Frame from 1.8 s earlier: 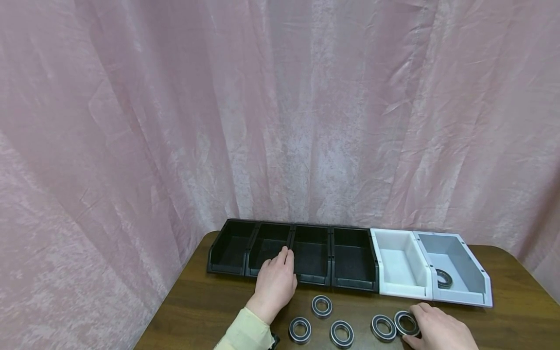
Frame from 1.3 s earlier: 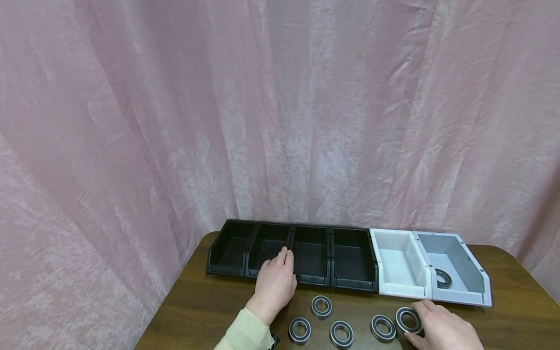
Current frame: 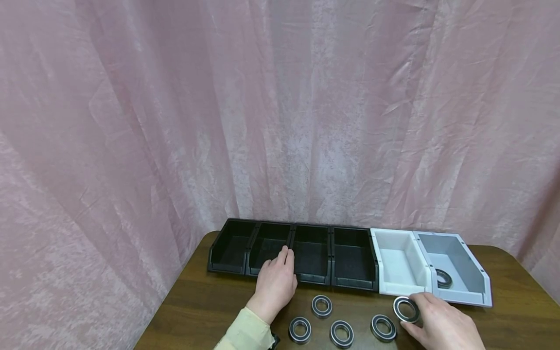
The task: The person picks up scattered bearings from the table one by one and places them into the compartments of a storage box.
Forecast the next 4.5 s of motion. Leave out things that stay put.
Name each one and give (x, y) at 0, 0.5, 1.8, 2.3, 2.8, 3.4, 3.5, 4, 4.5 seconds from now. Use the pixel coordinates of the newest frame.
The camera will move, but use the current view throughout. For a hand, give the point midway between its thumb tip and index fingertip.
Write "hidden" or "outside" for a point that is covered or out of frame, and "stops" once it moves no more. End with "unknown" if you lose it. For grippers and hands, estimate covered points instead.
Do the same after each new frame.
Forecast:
steel ball bearing: (407, 309) (406, 309) (409, 295) (410, 294) (410, 293) (410, 291) (410, 290) (409, 283) (403, 271)
right hand: (402, 316) (402, 318) (405, 300) (407, 300) (406, 297) (407, 296) (407, 296) (405, 287) (400, 276)

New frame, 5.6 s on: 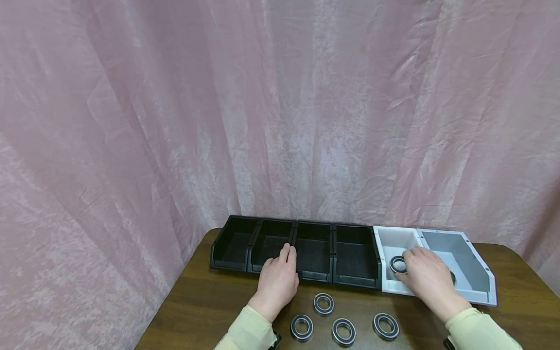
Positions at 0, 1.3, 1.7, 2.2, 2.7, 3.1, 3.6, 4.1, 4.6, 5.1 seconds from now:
right hand: (398, 270) (396, 271) (396, 271) (398, 270) (398, 269) (393, 262) (397, 273) (410, 280) (417, 289) (416, 289)

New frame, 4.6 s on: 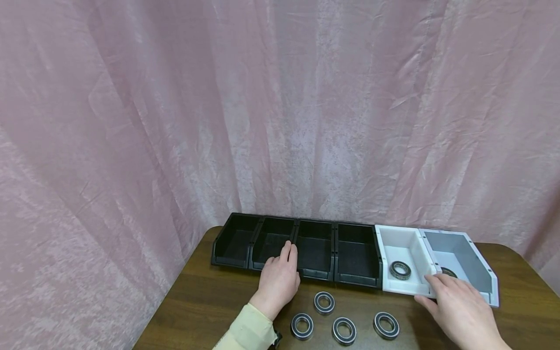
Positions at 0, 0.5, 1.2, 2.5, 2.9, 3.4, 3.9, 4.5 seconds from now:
right hand: (418, 289) (417, 288) (415, 291) (382, 324) (380, 327) (380, 332) stops

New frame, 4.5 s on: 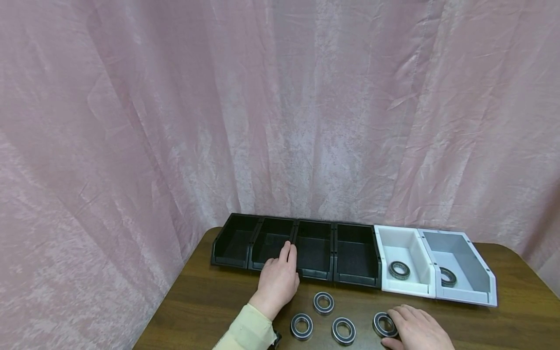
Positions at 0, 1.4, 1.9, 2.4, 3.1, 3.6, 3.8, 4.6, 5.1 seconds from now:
steel ball bearing: (386, 325) (387, 331) (386, 332) (386, 331) (388, 325) (388, 314) (387, 310) (384, 301) (383, 301)
right hand: (381, 332) (382, 335) (381, 337) (380, 336) (380, 330) (380, 318) (380, 314) (376, 303) (376, 304)

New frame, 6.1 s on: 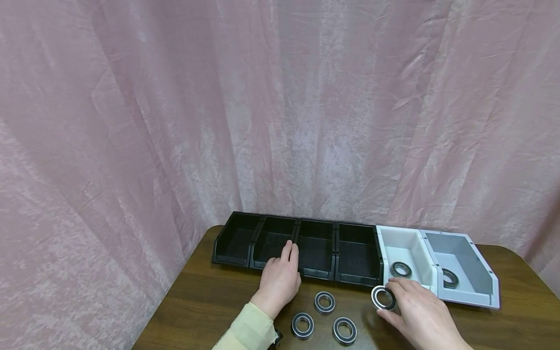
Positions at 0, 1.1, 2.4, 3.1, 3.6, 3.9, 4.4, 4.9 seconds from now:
steel ball bearing: (383, 298) (384, 298) (370, 267) (363, 258) (360, 256) stops
right hand: (377, 299) (377, 300) (366, 269) (359, 260) (356, 259) (356, 260) stops

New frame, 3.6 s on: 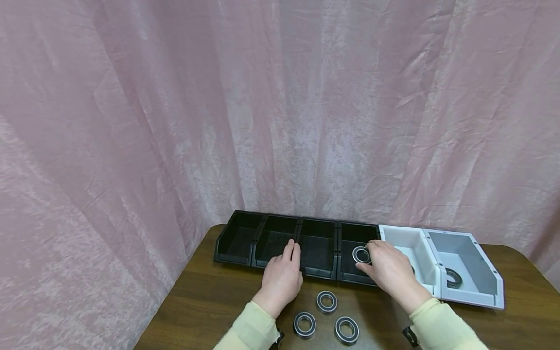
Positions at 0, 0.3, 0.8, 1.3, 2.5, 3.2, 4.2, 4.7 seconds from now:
right hand: (358, 258) (359, 259) (360, 261) (360, 263) (358, 258) (370, 266) (372, 271) (373, 272)

